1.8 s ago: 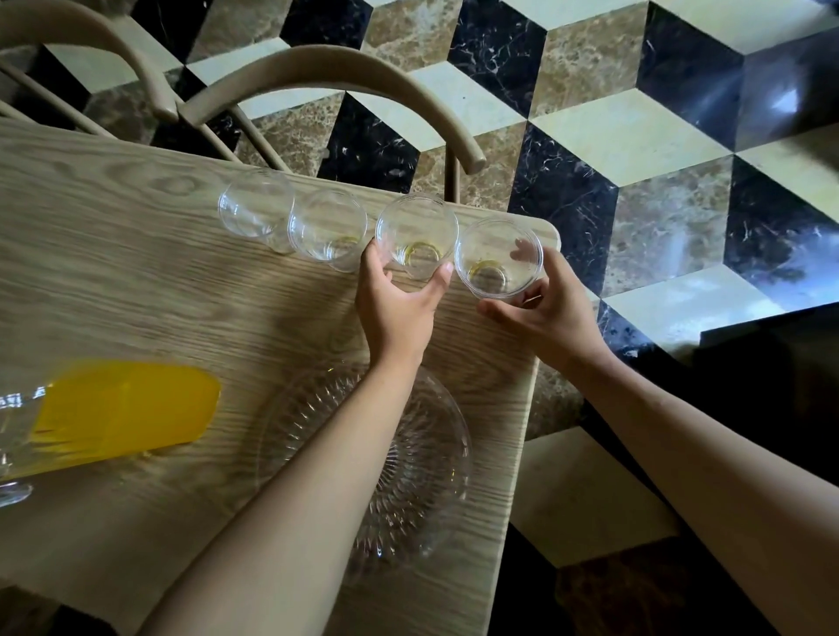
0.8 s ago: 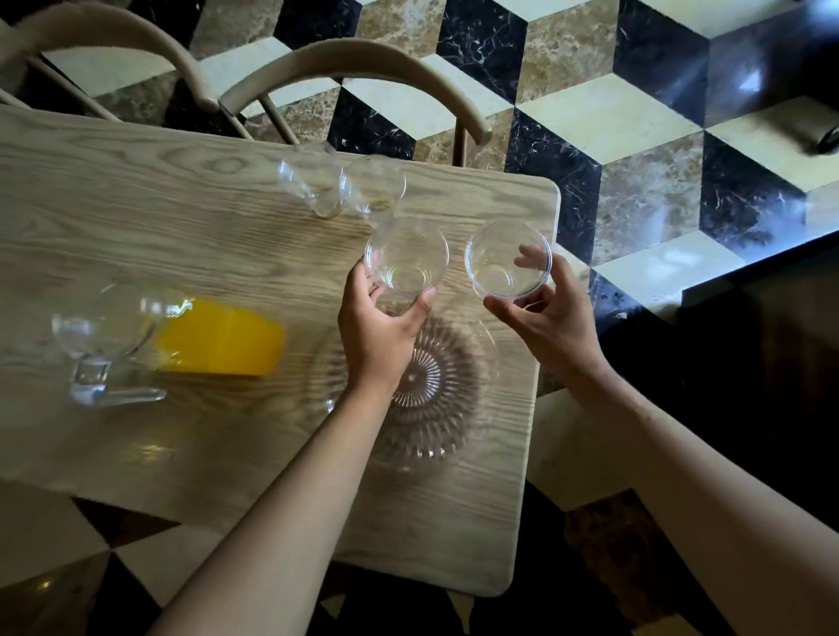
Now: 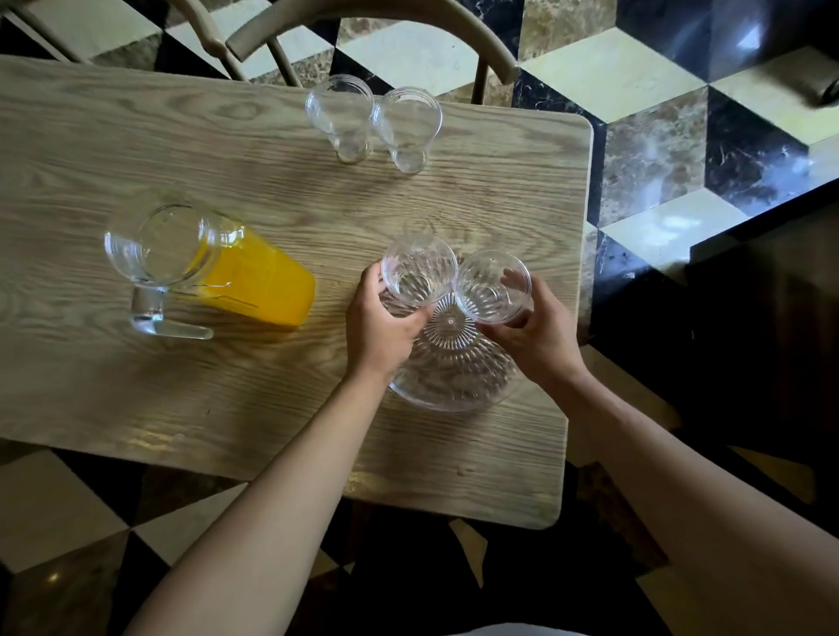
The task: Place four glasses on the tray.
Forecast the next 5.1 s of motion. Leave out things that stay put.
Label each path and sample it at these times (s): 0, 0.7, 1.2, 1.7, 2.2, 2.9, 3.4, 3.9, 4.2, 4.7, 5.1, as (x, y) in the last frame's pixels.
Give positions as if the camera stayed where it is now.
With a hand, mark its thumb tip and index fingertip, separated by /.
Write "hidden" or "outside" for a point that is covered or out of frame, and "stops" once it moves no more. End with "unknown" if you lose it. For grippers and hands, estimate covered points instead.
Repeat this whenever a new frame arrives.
clear drinking glass: (343, 118) (343, 118) (343, 118) (343, 118) (343, 118) (343, 118) (343, 118) (343, 118) (345, 115) (312, 56) outside
clear drinking glass: (408, 129) (408, 129) (408, 129) (408, 129) (408, 129) (408, 129) (408, 129) (408, 129) (411, 127) (400, 93) (424, 1)
left hand: (439, 301)/(385, 264) (439, 304)/(394, 277) (437, 309)/(393, 284) (407, 327)/(365, 277) (393, 310)/(363, 238) outside (268, 123)/(246, 56) (330, 167)/(321, 106) (350, 163)/(340, 107) (336, 116)/(320, 56) (255, 10)/outside
right hand: (476, 323)/(506, 271) (477, 321)/(507, 272) (482, 327)/(509, 275) (499, 342)/(545, 264) (506, 304)/(549, 203) (395, 116)/(443, 6) (413, 151)/(468, 88) (431, 188)/(434, 121) (414, 175)/(428, 117) (403, 140)/(418, 75) (416, 77)/outside

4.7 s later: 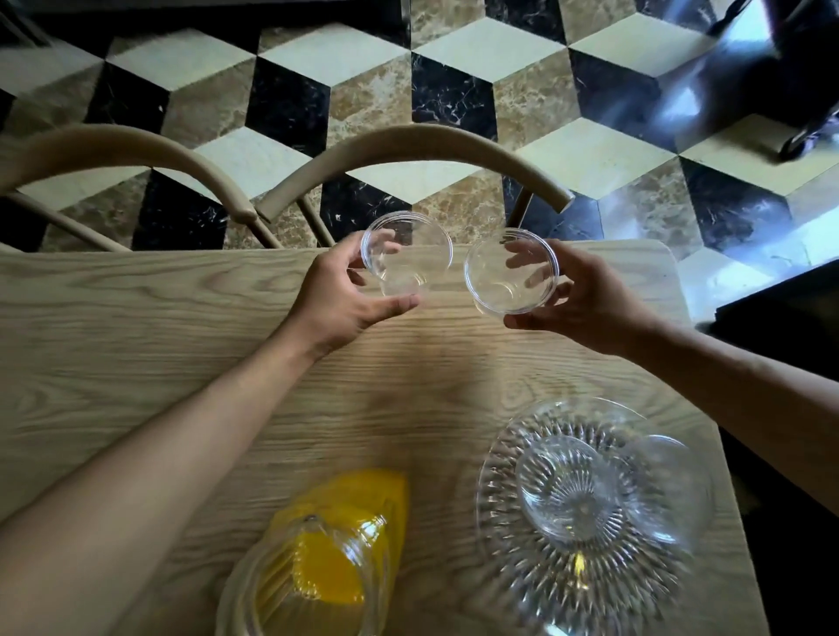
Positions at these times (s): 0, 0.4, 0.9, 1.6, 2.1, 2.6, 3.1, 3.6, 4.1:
clear drinking glass: (406, 254) (368, 176) hidden outside (564, 606) (567, 591) stops
clear drinking glass: (509, 275) (650, 243) outside outside (690, 619) (685, 608) (681, 599) (670, 590) (670, 586)
left hand: (427, 303)/(397, 237) (393, 261)/(343, 145) outside outside/(515, 598) outside/(513, 561) (581, 626)/(514, 549) (579, 629)/(503, 540) (582, 626)/(507, 544) outside/(495, 609)
right hand: (510, 320)/(513, 244) (622, 318)/(639, 191) outside outside/(736, 607) outside/(683, 579) outside/(680, 565) outside/(680, 561) outside/(683, 551) outside/(739, 586)

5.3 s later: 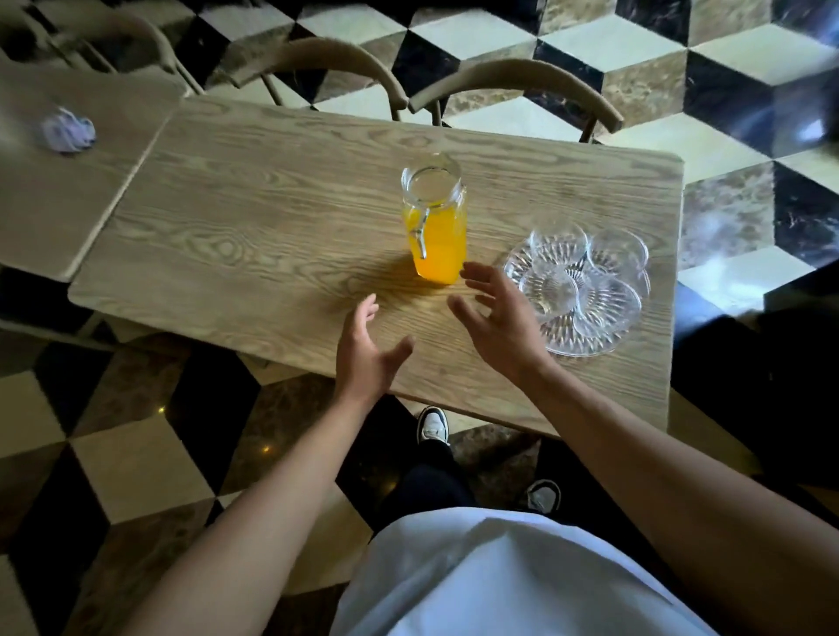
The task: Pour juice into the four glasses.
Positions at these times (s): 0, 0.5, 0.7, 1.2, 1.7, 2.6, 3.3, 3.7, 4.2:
glass pitcher of orange juice: (437, 226) (437, 226) (439, 214) (440, 212) (440, 225) (616, 378) (705, 361) (701, 366) (711, 356)
left hand: (420, 329)/(372, 301) (420, 262)/(408, 215) (430, 255)/(424, 215) (434, 252)/(431, 224) (442, 282)/(428, 238) (613, 442)/(572, 371) (700, 423)/(658, 361) (707, 424)/(661, 378) (738, 390)/(680, 371)
right hand: (449, 298)/(462, 267) (416, 227)/(412, 230) (421, 224)/(413, 234) (418, 218)/(411, 232) (445, 230)/(430, 252) (702, 391)/(682, 427) (797, 356)/(782, 383) (762, 329)/(769, 363) (740, 302)/(741, 332)

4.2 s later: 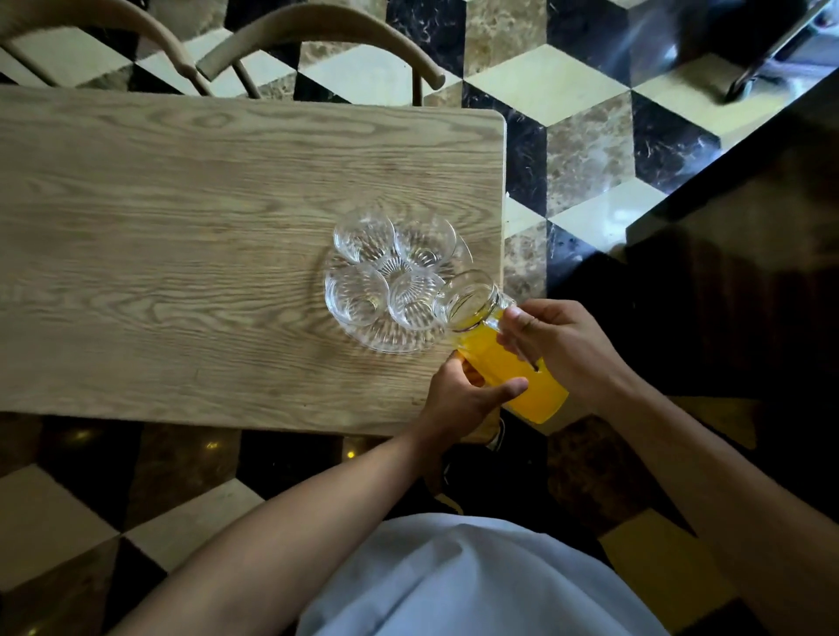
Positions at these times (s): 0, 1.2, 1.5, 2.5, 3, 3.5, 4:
left hand: (527, 383)/(495, 360) (519, 379)/(505, 369) (521, 383)/(498, 383) (526, 364)/(507, 371) (529, 362)/(507, 365) (524, 372)/(516, 366) (525, 371)/(514, 370)
right hand: (502, 307)/(502, 341) (467, 281)/(471, 319) (460, 280)/(464, 319) (446, 269)/(454, 311) stops

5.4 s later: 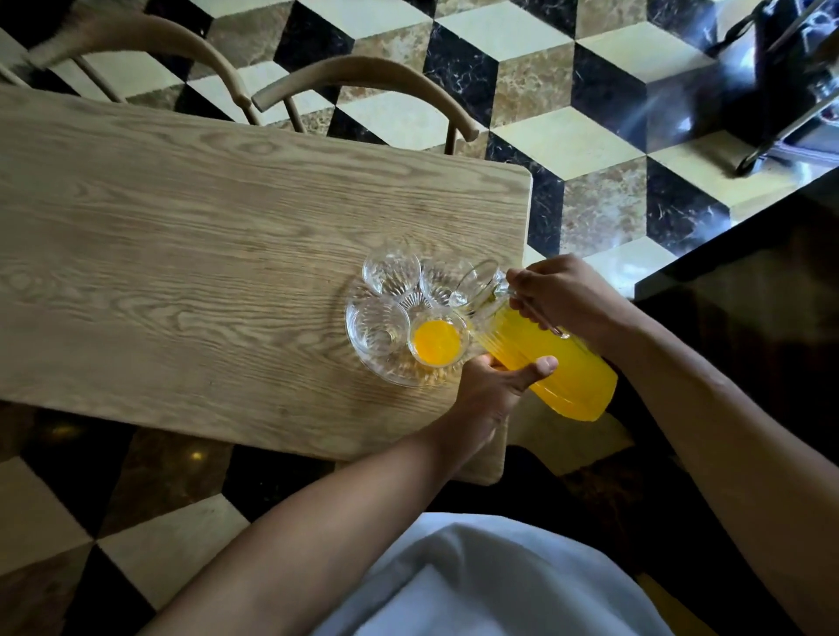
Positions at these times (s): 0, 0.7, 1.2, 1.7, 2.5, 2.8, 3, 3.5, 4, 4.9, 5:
glass pitcher of orange juice: (539, 348) (543, 320) (545, 302) (544, 300) (544, 300) (544, 300) (543, 302) (542, 299) (540, 297) (507, 274) (501, 272)
left hand: (552, 369)/(534, 368) (562, 336)/(546, 339) (575, 302)/(542, 327) (570, 303)/(539, 335) (571, 304)/(535, 332) (572, 302)/(541, 330) (571, 301)/(541, 330) (568, 301)/(549, 325) (568, 301)/(539, 332) (532, 272)/(501, 314) (526, 270)/(499, 313)
right hand: (505, 269)/(513, 305) (499, 251)/(511, 282) (492, 240)/(508, 271) (486, 241)/(497, 260) (478, 244)/(493, 270) (479, 243)/(495, 265) (477, 243)/(495, 266) (473, 240)/(491, 265) (478, 237)/(497, 263) (446, 209)/(466, 239) (437, 208)/(459, 238)

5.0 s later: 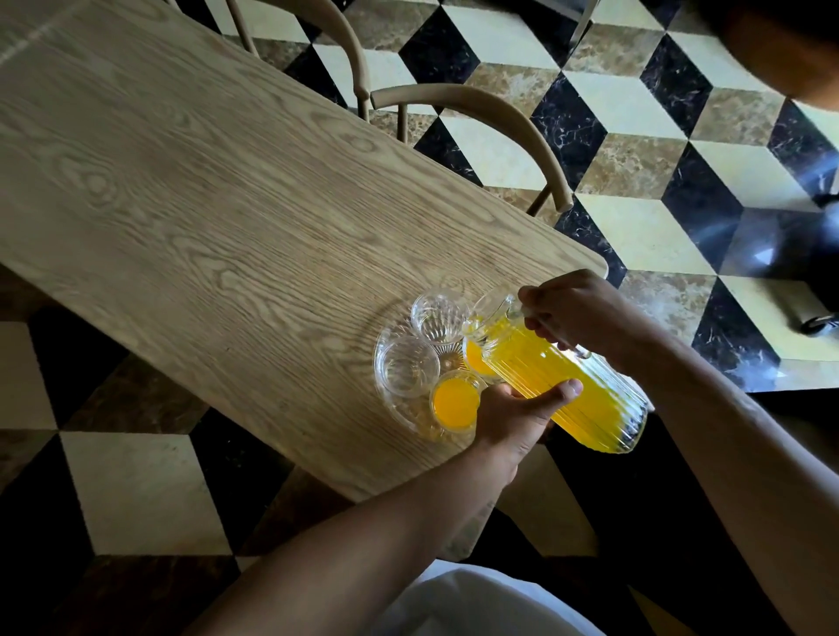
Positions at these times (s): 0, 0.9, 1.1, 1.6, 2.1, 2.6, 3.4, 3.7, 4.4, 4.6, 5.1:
glass pitcher of orange juice: (554, 374) (531, 362) (530, 362) (527, 360) (525, 359) (528, 362) (531, 365) (529, 365) stops
left hand: (580, 382)/(531, 404) (559, 369)/(520, 394) (552, 369)/(515, 394) (550, 364)/(510, 388) (550, 361)/(512, 387) (549, 353)/(526, 381) (554, 363)/(530, 387) (555, 361)/(529, 388) (554, 364)/(530, 388) (552, 368)/(524, 393) (551, 375)/(518, 398)
right hand: (518, 289)/(528, 328) (487, 280)/(498, 315) (482, 281)/(493, 315) (476, 279)/(489, 310) (472, 276)/(484, 307) (477, 277)/(488, 309) (477, 281)/(489, 312) (476, 280)/(488, 311) (479, 281)/(489, 313) (480, 280)/(490, 312) (478, 283)/(490, 321)

